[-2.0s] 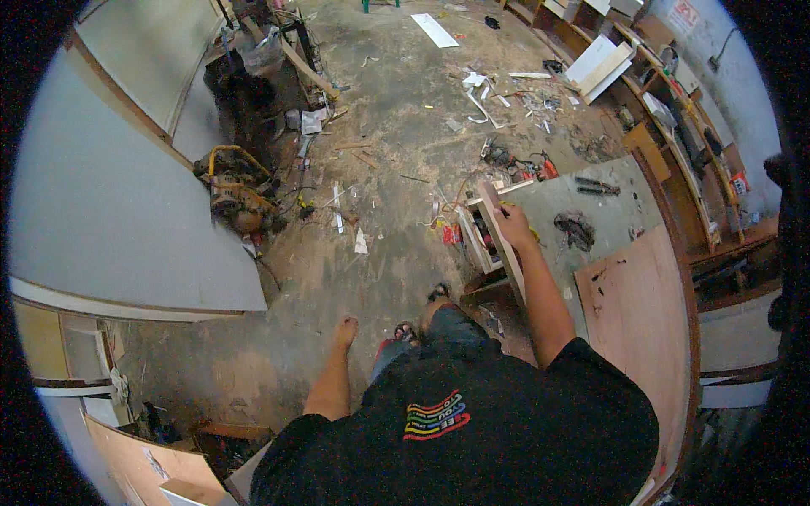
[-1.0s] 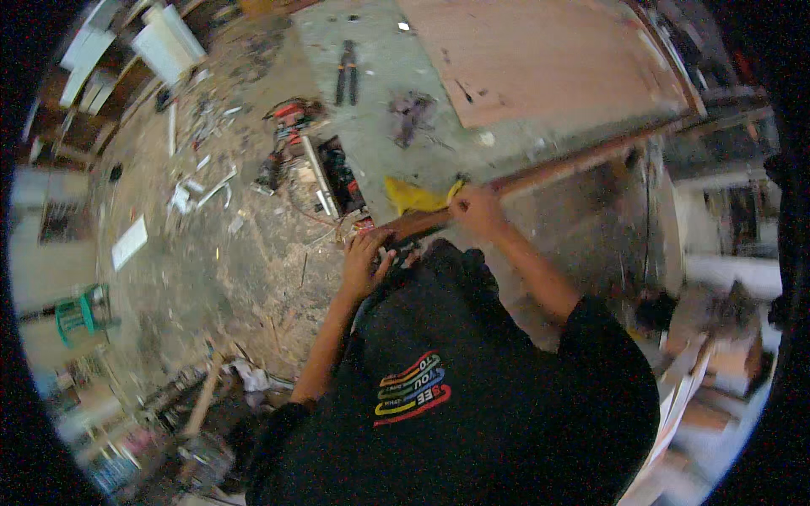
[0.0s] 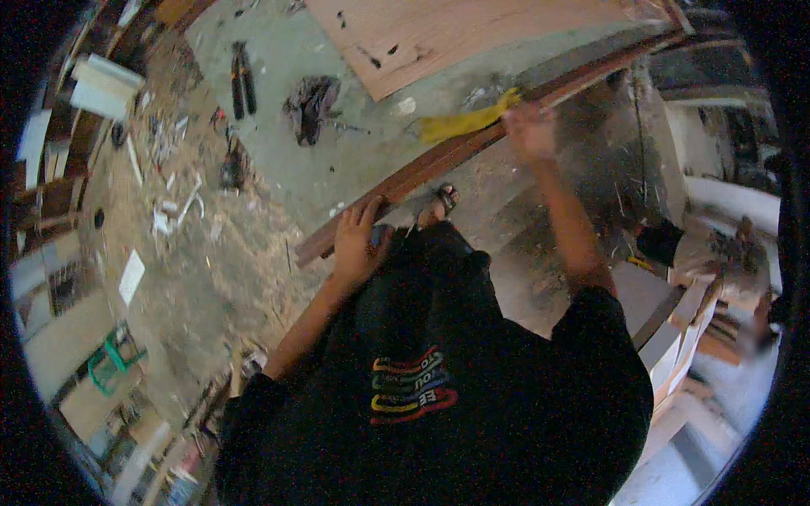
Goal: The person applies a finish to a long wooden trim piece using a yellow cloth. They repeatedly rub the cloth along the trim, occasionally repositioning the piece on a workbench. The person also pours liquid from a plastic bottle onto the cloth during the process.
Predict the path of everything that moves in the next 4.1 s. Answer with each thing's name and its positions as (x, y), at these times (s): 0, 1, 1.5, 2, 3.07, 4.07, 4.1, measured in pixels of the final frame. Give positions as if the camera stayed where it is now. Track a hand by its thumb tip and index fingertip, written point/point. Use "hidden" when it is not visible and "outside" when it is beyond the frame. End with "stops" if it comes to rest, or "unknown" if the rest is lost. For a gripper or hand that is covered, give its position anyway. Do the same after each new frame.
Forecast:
long reddish-brown wooden trim strip: (506, 124) (451, 152) (456, 152) (455, 152) (453, 151) (464, 144) (464, 144)
left hand: (386, 229)/(376, 197) (366, 228)/(357, 217) (362, 218)/(355, 215) (360, 220)/(354, 215) (358, 218)/(351, 215) (420, 200)/(423, 163) (420, 200)/(423, 163)
right hand: (506, 116)/(512, 112) (463, 135)/(467, 130) (460, 127)/(466, 125) (457, 127)/(463, 125) (459, 129)/(463, 124) (459, 126)/(467, 130) (459, 126)/(469, 131)

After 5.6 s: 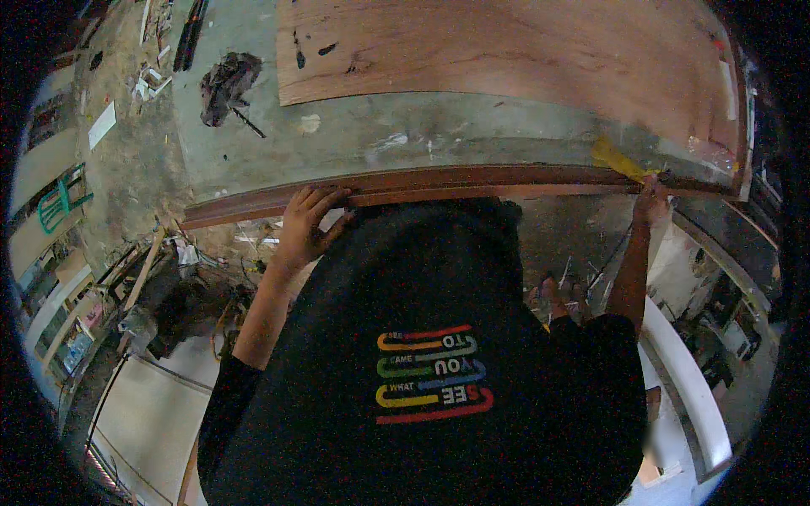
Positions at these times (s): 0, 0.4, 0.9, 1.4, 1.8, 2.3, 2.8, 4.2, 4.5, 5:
long reddish-brown wooden trim strip: (443, 183) (469, 181) (472, 177) (457, 178) (477, 177) (480, 175) (471, 178) (465, 175) (462, 177) (454, 179)
left hand: (345, 213)/(346, 191) (437, 195)/(444, 188) (480, 209)/(496, 188) (533, 209)/(544, 186) (505, 190)/(509, 181) (473, 179)/(480, 174) (439, 184)/(440, 177) (470, 187)/(492, 167) (446, 178)/(461, 172) (405, 189)/(417, 176)

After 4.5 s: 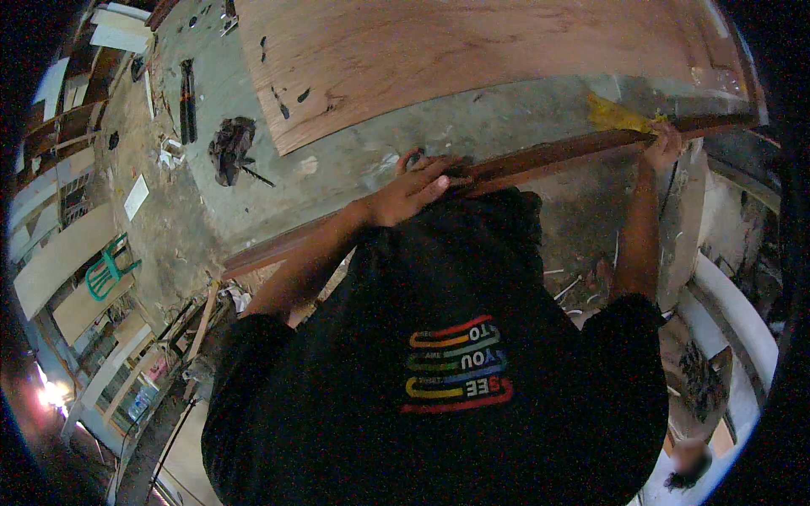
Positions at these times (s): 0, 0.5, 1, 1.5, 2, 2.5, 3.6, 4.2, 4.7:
long reddish-brown wooden trim strip: (471, 178) (461, 182) (465, 181) (468, 180) (469, 181) (472, 178) (468, 181) (480, 176) (528, 166)
left hand: (443, 185)/(462, 174) (405, 205)/(420, 189) (413, 204)/(429, 175) (422, 197)/(431, 175) (430, 189)/(418, 172) (429, 194)/(425, 168) (430, 199)/(431, 183) (452, 222)/(459, 189) (538, 197)/(553, 157)
right hand: (664, 127)/(659, 124) (668, 132)/(660, 124) (664, 129)/(659, 127) (668, 130)/(660, 126) (668, 133)/(658, 126) (663, 128)/(659, 123) (664, 128)/(658, 123) (652, 118)/(654, 112) (643, 118)/(649, 115)

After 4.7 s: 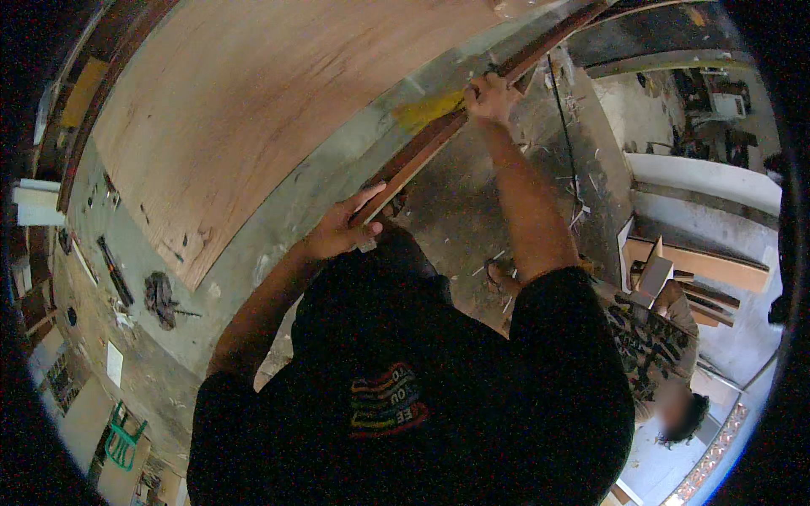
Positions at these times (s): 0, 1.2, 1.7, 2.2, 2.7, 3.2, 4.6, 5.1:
long reddish-brown wooden trim strip: (373, 202) (404, 167) (402, 168) stops
yellow cloth: (430, 109) (451, 106) (452, 104) (444, 107) stops
left hand: (380, 229)/(382, 186) (416, 147)/(428, 103) (424, 147)/(437, 98) (428, 139)/(439, 93) (424, 140)/(434, 88) (423, 140)/(430, 81) (416, 139)/(430, 87) (411, 140)/(420, 95)
right hand: (467, 88)/(473, 81) (474, 96)/(471, 96) (475, 100)/(467, 98) (463, 102)/(463, 95) (463, 95)/(464, 87) stops

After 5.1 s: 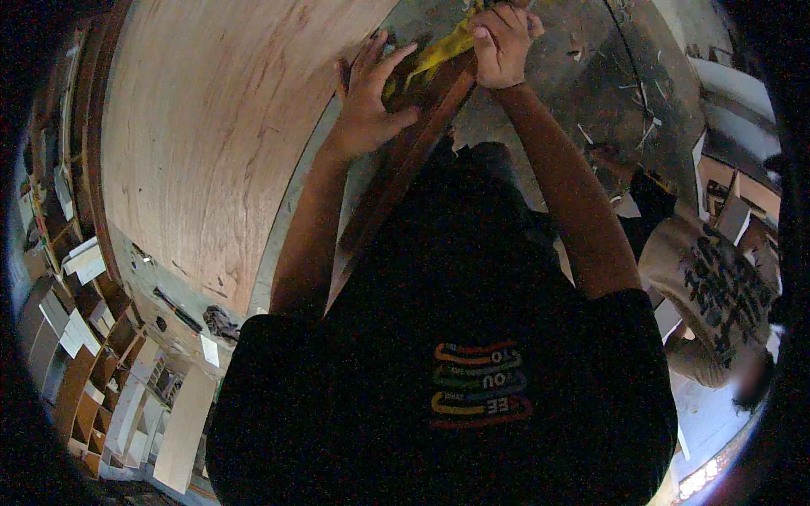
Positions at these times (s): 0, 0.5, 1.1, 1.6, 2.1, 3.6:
left hand: (417, 111)/(409, 49) (416, 118)/(409, 106) (396, 110)/(392, 103) (418, 131)/(394, 111) (416, 136)/(400, 113) (450, 92)/(412, 32)

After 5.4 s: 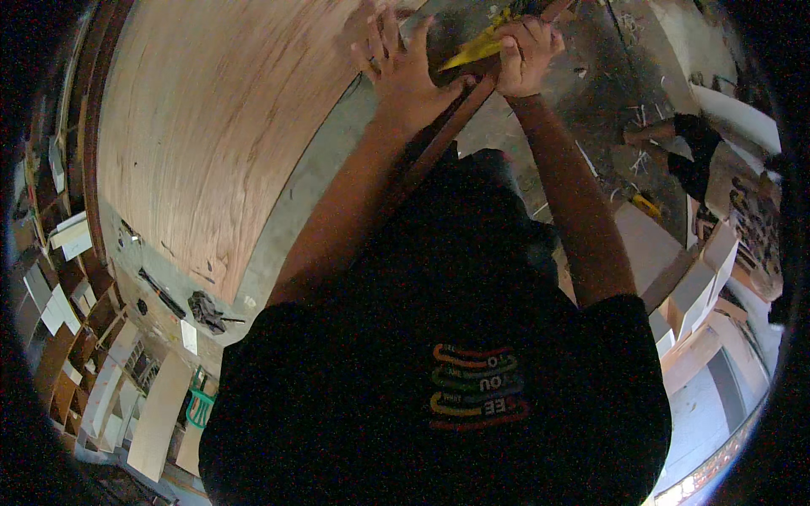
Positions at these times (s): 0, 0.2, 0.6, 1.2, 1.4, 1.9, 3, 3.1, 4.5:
long reddish-brown wooden trim strip: (420, 158) (418, 155) (419, 155) (423, 157) (424, 151) (424, 151) (419, 155) (419, 156) (460, 93)
yellow cloth: (478, 48) (472, 51) (458, 58) (480, 43) (478, 44) (465, 53) (446, 65) (445, 66) (483, 28)
left hand: (467, 80)/(431, 18) (456, 101)/(415, 30) (451, 107)/(407, 38) (475, 61)/(441, 4) (474, 61)/outside (453, 92)/(408, 28) (416, 144)/(375, 83) (418, 141)/(378, 80) (471, 42)/outside
right hand: (502, 37)/(495, 31) (500, 38)/(496, 30) (499, 37)/(495, 28) (500, 36)/(497, 26) (495, 37)/(495, 26) (497, 37)/(495, 28) (501, 36)/(497, 27) (500, 37)/(497, 28) (475, 45)/(480, 36)

